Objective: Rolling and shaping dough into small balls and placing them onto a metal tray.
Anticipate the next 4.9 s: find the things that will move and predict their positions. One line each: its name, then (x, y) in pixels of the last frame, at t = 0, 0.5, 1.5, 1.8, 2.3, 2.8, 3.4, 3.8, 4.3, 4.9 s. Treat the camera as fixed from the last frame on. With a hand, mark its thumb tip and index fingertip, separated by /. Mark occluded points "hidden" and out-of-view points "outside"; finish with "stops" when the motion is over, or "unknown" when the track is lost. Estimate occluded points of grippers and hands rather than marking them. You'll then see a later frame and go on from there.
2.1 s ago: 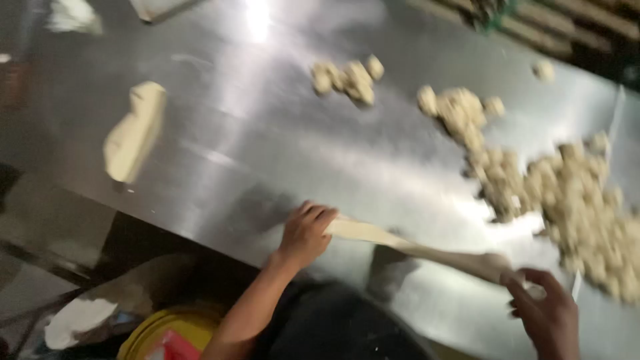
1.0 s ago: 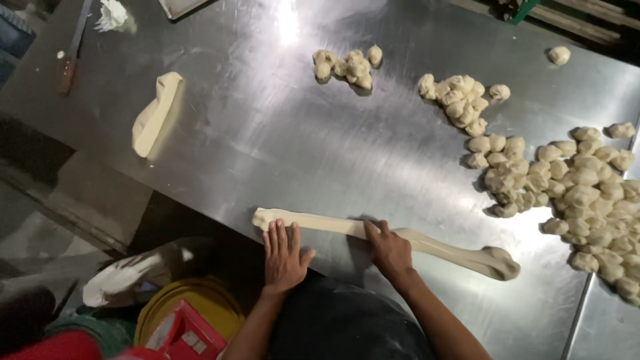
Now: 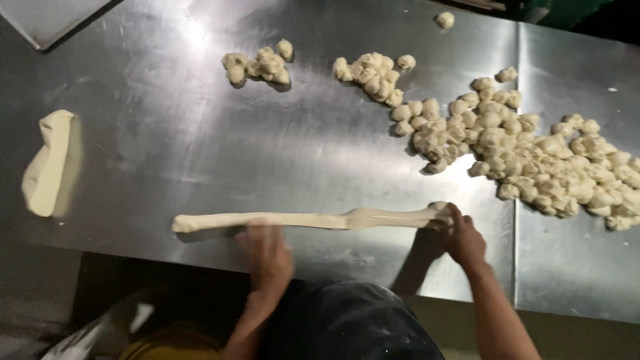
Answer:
long dough rope: (315, 220) (309, 199) (291, 202) (288, 198) (337, 214) (331, 256) (308, 259) (306, 267) (298, 289) (294, 271)
small dough piece: hidden hidden (486, 334) (485, 319) hidden hidden hidden hidden hidden hidden
left hand: (287, 245)/(276, 224) (370, 188)/(363, 161) (443, 262)/(439, 223) (488, 206)/(479, 166) (514, 199)/(485, 182) (452, 247)/(443, 232) (378, 190)/(361, 204) (353, 223)/(345, 243) (351, 242)/(338, 256) (407, 246)/(396, 238)
right hand: (441, 228)/(450, 206) (429, 257)/(432, 247) (478, 329)/(483, 323) (492, 307)/(480, 307) (541, 239)/(530, 241) (466, 242)/(460, 225) (450, 297)/(451, 295) (448, 251)/(454, 238) (550, 148)/(552, 167) (428, 226)/(430, 214)

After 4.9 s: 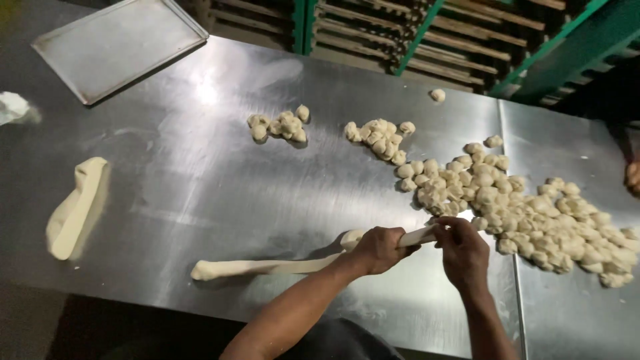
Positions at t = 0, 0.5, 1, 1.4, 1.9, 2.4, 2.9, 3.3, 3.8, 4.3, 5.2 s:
long dough rope: (312, 265) (301, 262) (288, 263) (289, 262) (297, 252) (283, 253) (309, 246) (311, 250) (295, 259) (301, 252) (309, 251)
left hand: (417, 251)/(406, 248) (413, 247)/(407, 247) (373, 214)/(375, 214) (397, 220)/(403, 179) (434, 235)/(430, 230) (368, 205)/(366, 203) (435, 213)/(427, 216) (431, 215)/(427, 219) (400, 217)/(416, 181) (430, 228)/(425, 228) (422, 235)/(416, 235)
right hand: (436, 230)/(437, 222) (420, 227)/(422, 219) (398, 254)/(398, 269) (407, 225)/(401, 212) (449, 205)/(438, 210) (398, 253)/(402, 260) (452, 194)/(456, 188) (448, 198)/(439, 213) (421, 220)/(427, 198) (447, 198)/(436, 201) (444, 225)/(456, 214)

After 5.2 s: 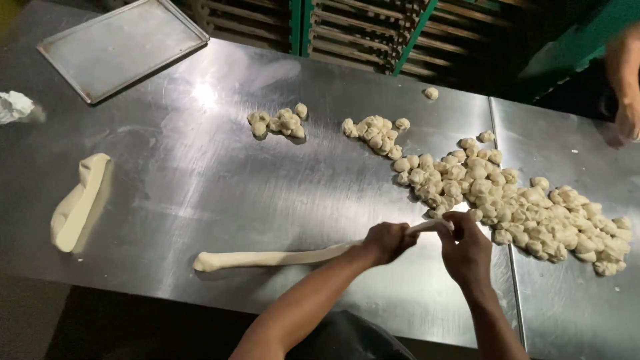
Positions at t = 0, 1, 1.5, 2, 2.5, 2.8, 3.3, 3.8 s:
long dough rope: (305, 257) (281, 263) (294, 255) (284, 247) (289, 250) (285, 253) (260, 261) (282, 260)
left hand: (416, 237)/(410, 237) (379, 226)/(391, 194) (432, 238)/(416, 241) (389, 204)/(388, 207) (383, 221)/(381, 217) (399, 238)/(391, 238) (337, 223)/(337, 220) (386, 235)/(374, 234)
right hand: (437, 226)/(448, 215) (405, 231)/(413, 210) (430, 225)/(426, 215) (415, 233)/(413, 250) (400, 216)/(400, 204) (398, 209)/(392, 207) (378, 244)/(382, 247) (398, 213)/(399, 204)

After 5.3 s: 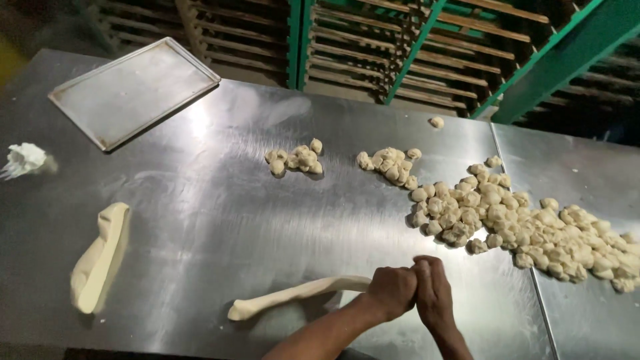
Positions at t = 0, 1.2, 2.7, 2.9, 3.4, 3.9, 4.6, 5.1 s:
long dough rope: (310, 288) (287, 290) (326, 272) (339, 268) (373, 259) (313, 301) (350, 291) (319, 293)
left hand: (412, 291)/(407, 288) (354, 272)/(342, 274) (439, 243)/(434, 244) (376, 243)/(375, 243) (368, 265)/(366, 237) (388, 264)/(386, 265) (390, 265)/(398, 253) (393, 255)/(390, 256)

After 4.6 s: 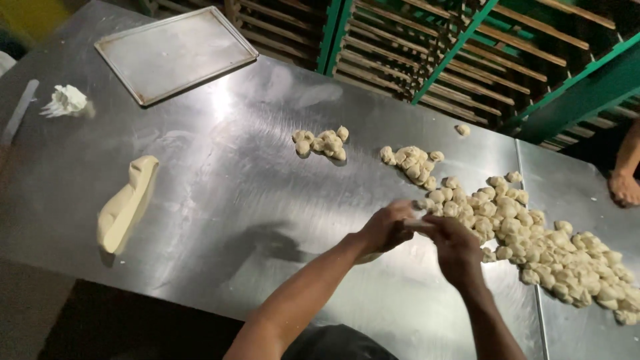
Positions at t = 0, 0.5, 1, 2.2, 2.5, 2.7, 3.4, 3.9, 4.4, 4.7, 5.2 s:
long dough rope: (371, 256) (340, 257) hidden hidden (411, 221) hidden hidden hidden hidden (392, 225) (373, 236)
left hand: (411, 235)/(420, 224) (415, 226)/(411, 228) (361, 222)/(371, 192) (377, 230)/(388, 193) (409, 233)/(405, 231) (425, 246)/(415, 248) (381, 244)/(394, 206) (422, 231)/(419, 233) (354, 215)/(355, 199) (390, 234)/(396, 218) (424, 232)/(420, 234)
right hand: (424, 233)/(424, 221) (433, 210)/(426, 221) (381, 222)/(384, 206) (409, 219)/(413, 205) (429, 212)/(433, 206) (431, 220)/(423, 219) (403, 231)/(407, 219) (432, 210)/(424, 210) (390, 232)/(394, 226) (406, 229)/(404, 221) (441, 214)/(432, 225)

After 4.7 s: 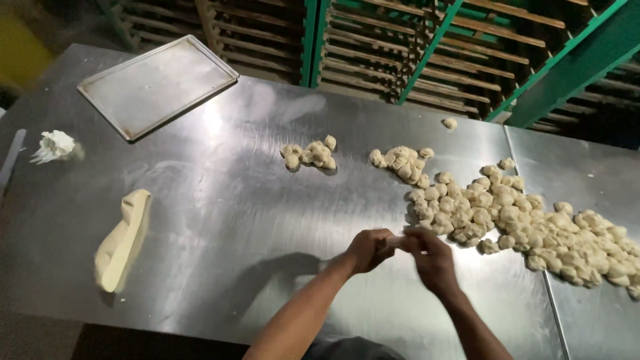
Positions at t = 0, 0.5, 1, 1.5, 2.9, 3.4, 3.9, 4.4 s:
long dough rope: (394, 241) (376, 253) hidden hidden hidden hidden (295, 247) hidden
left hand: (393, 250)/(398, 234) (426, 246)/(423, 248) (376, 238)/(384, 207) (422, 252)/(416, 255) (415, 255)/(411, 258) (331, 257)/(329, 253) (354, 249)/(337, 217) (357, 300)/(356, 277)
right hand: (408, 244)/(406, 236) (441, 228)/(433, 239) (394, 242)/(397, 228) (432, 227)/(424, 225) (431, 238)/(422, 244) (396, 259)/(392, 239) (419, 306)/(413, 296) (373, 292)/(367, 275)

